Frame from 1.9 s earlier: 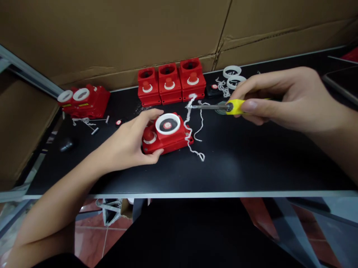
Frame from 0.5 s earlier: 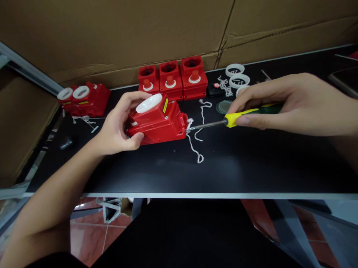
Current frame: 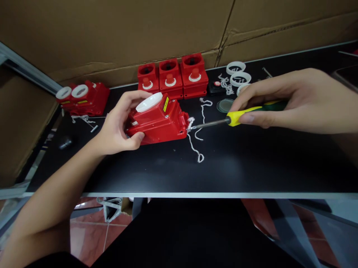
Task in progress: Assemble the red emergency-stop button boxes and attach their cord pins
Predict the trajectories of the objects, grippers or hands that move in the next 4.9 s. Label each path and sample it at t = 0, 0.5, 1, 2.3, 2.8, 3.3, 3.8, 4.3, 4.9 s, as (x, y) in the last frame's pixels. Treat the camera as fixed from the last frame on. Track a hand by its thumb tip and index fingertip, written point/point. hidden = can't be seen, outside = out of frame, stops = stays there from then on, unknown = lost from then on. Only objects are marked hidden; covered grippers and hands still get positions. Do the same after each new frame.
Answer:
red button box with white ring: (158, 120) (159, 120) (158, 123) (163, 128) (161, 124) (160, 122) stops
yellow and green screwdriver: (237, 118) (234, 118) (215, 125) (221, 128) (221, 127) (222, 124) (221, 123) (221, 124) (221, 126)
white cord: (192, 144) (192, 144) (191, 144) (194, 151) stops
left hand: (150, 136)/(151, 100) (152, 136)/(153, 100) (161, 138)/(156, 100) (166, 144)/(162, 115) (167, 141)/(160, 112) (168, 140)/(158, 110) stops
right hand: (231, 128)/(228, 120) (232, 127)/(230, 118) (209, 133)/(211, 127) (213, 137)/(216, 131) (217, 132)/(219, 122) (220, 131)/(221, 121) (215, 132)/(212, 121) (217, 130)/(214, 121) (218, 131)/(211, 119)

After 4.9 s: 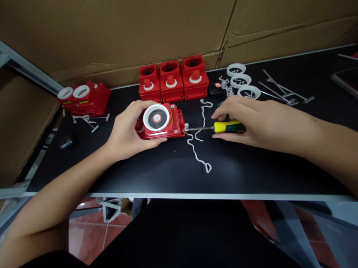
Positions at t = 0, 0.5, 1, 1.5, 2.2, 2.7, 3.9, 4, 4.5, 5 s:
right hand: (219, 132)/(212, 121) (219, 131)/(215, 123) (220, 132)/(215, 123) (223, 130)/(218, 122) (224, 129)/(221, 123) (220, 130)/(218, 120) (221, 133)/(218, 121) (221, 131)/(217, 122) (223, 131)/(220, 123) (220, 130)/(209, 127)

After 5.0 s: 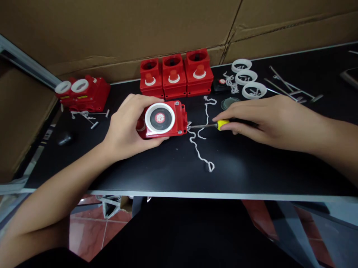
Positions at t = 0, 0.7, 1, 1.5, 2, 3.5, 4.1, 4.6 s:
red button box with white ring: (162, 121) (162, 121) (162, 121) (162, 121) (162, 121) (146, 116) stops
yellow and green screwdriver: (224, 124) (226, 126) (226, 126) (226, 127) (224, 126) (259, 134) stops
white cord: (198, 151) (198, 151) (198, 151) (198, 151) (198, 151) (192, 155) (188, 158) (189, 156)
left hand: (171, 137)/(164, 107) (171, 138)/(163, 107) (171, 138)/(163, 106) (173, 139)/(163, 106) (170, 138)/(163, 107) (184, 147)/(186, 155) (178, 151)/(179, 157) (178, 149)/(179, 156)
right hand: (225, 128)/(212, 125) (222, 137)/(220, 126) (226, 130)/(213, 128) (223, 138)/(221, 127) (223, 130)/(214, 132) (200, 155)/(204, 154) (209, 157)/(212, 158) (203, 156)/(203, 156)

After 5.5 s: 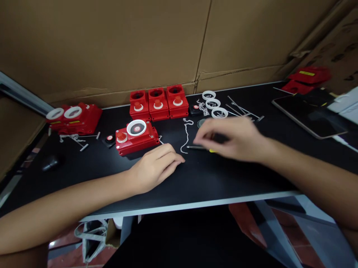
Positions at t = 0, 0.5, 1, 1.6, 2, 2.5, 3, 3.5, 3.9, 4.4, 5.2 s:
white cord: (161, 141) (170, 167) (170, 164) (170, 155) (173, 154) (176, 156) (176, 158) (177, 159) (177, 159) (179, 160) (179, 167)
metal T-shaped pin: (242, 109) (242, 108) (247, 88) (188, 151) (187, 150) (186, 156) (185, 157) (186, 158) (185, 158) (187, 159) (188, 163)
left hand: (177, 160)/(182, 164) (179, 162)/(189, 160) (179, 160)/(184, 157) (189, 168)/(178, 168) (187, 165)/(175, 159) (187, 169)/(172, 156) (187, 167)/(173, 156) (186, 165)/(173, 156) (187, 166)/(174, 156) (189, 169)/(184, 158) (190, 168)/(182, 166)
right hand: (196, 144)/(196, 142) (227, 101)/(237, 102) (239, 78)/(242, 84) (195, 150)/(188, 148) (194, 151)/(190, 148) (193, 157)/(188, 153) (192, 158)/(189, 155) (192, 158)/(190, 155) (192, 158)/(191, 155) (194, 159)/(193, 157) (196, 161)/(197, 159)

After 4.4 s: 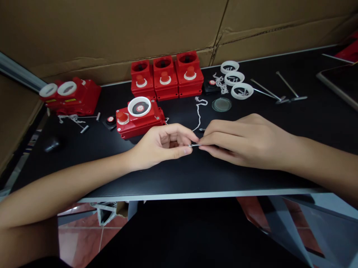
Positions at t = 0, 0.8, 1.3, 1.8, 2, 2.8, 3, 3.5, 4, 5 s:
white cord: (189, 146) (188, 154) (188, 157) (187, 160) (187, 162) (182, 137) (184, 140) (196, 162) (196, 136) (192, 145)
metal T-shaped pin: (197, 145) (198, 150) (198, 153) (198, 154) (197, 156) (190, 136) (191, 135) (194, 136) stops
left hand: (201, 157)/(194, 144) (203, 156)/(191, 153) (201, 160)/(189, 157) (190, 167)/(188, 160) (185, 168)/(186, 162) (184, 181)/(184, 184) (189, 193)/(192, 201) (199, 167)/(191, 166) (194, 150)/(195, 154) (195, 149)/(198, 145)
right hand: (206, 146)/(204, 143) (208, 148)/(209, 145) (207, 151)/(209, 149) (206, 154)/(211, 152) (206, 156)/(211, 154) (197, 135)/(197, 132) (194, 136)/(194, 130) (192, 160)/(199, 163) (203, 126)/(196, 126) (201, 139)/(193, 137)

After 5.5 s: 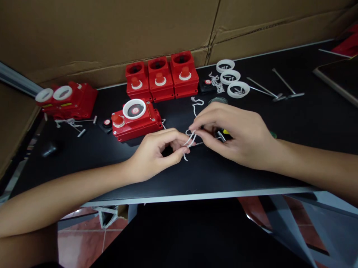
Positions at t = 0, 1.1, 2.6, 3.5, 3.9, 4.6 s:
white cord: (189, 141) (196, 150) (186, 146) (192, 151) stops
metal T-shaped pin: (199, 144) (199, 144) (190, 147) hidden hidden hidden
left hand: (189, 151)/(192, 149) (189, 158)/(192, 164) (184, 142)/(191, 140) (192, 159)/(197, 159) (195, 160)/(193, 162) (198, 156)/(192, 158)
right hand: (199, 132)/(191, 131) (204, 139)/(204, 141) (197, 156)/(195, 152) (196, 152)/(195, 151) (195, 152)/(193, 153) (194, 148)/(194, 148)

